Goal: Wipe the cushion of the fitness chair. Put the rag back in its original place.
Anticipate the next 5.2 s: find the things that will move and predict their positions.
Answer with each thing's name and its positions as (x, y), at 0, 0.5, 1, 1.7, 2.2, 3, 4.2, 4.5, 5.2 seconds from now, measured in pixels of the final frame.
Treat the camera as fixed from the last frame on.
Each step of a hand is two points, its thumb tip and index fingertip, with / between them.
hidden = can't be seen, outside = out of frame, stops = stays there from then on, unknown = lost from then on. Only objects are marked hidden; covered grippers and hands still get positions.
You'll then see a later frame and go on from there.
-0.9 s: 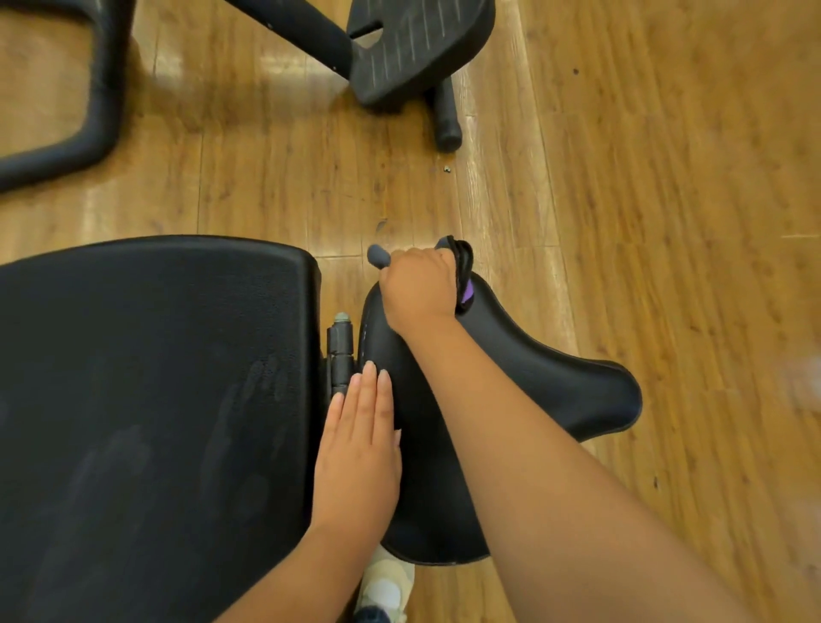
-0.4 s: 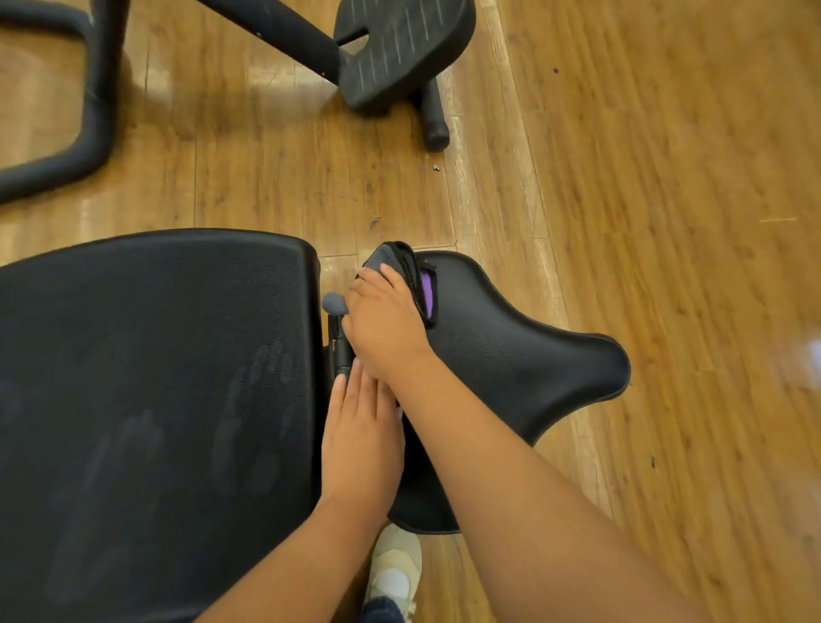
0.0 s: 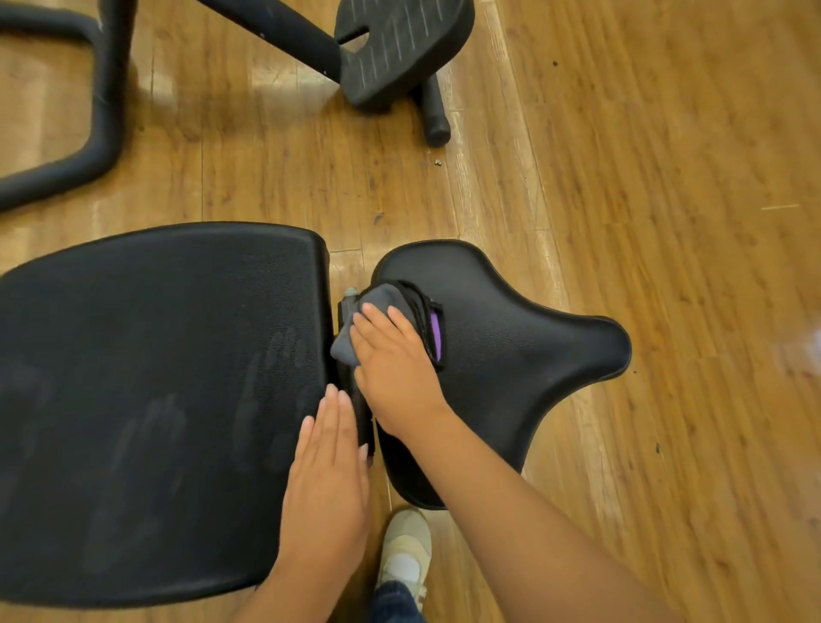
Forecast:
dark gray cleaning rag: (390, 315) (444, 440) (500, 501) (560, 430) (550, 477) hidden hidden hidden hidden
left hand: (359, 446)/(341, 401) (415, 390)/(401, 349) (421, 401)/(408, 350) (425, 395)/(414, 342) (421, 375)/(423, 387) unknown
right hand: (356, 358)/(353, 317) (394, 512)/(379, 476) (515, 553)/(476, 506) (581, 477)/(546, 425) (577, 444)/(545, 440) unknown

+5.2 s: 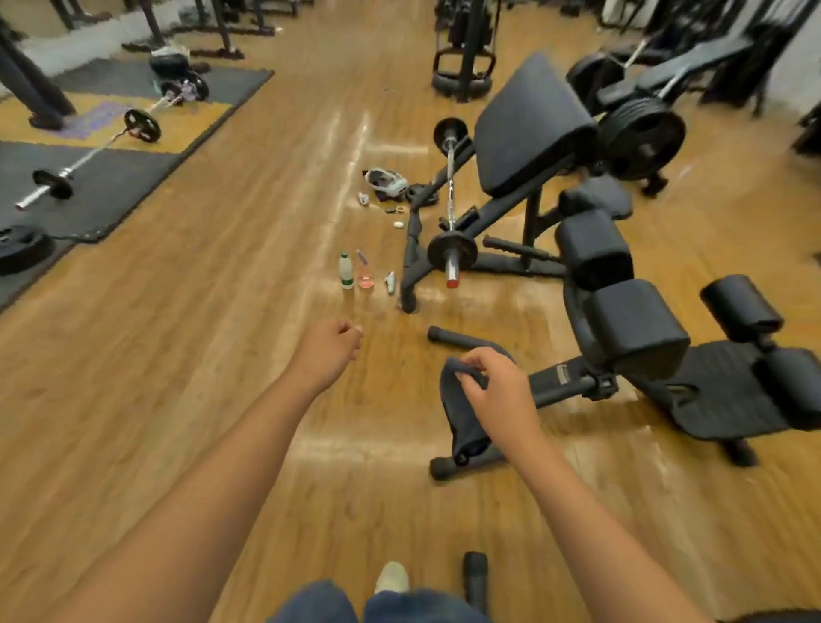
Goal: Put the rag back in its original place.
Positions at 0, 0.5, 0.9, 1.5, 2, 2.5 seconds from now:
dark gray cleaning rag: (462, 414) (573, 352) (611, 328) (644, 328) (627, 327) (562, 381)
left hand: (357, 327)/(361, 343) (556, 296)/(556, 303) (614, 312)/(628, 317) (641, 301)/(634, 300) (633, 302)/(625, 304) (559, 351)/(562, 346)
right hand: (463, 369)/(460, 370) (584, 327)/(586, 327) (630, 318)/(631, 310) (626, 328)/(622, 320) (672, 338)/(660, 340) (597, 412)/(599, 409)

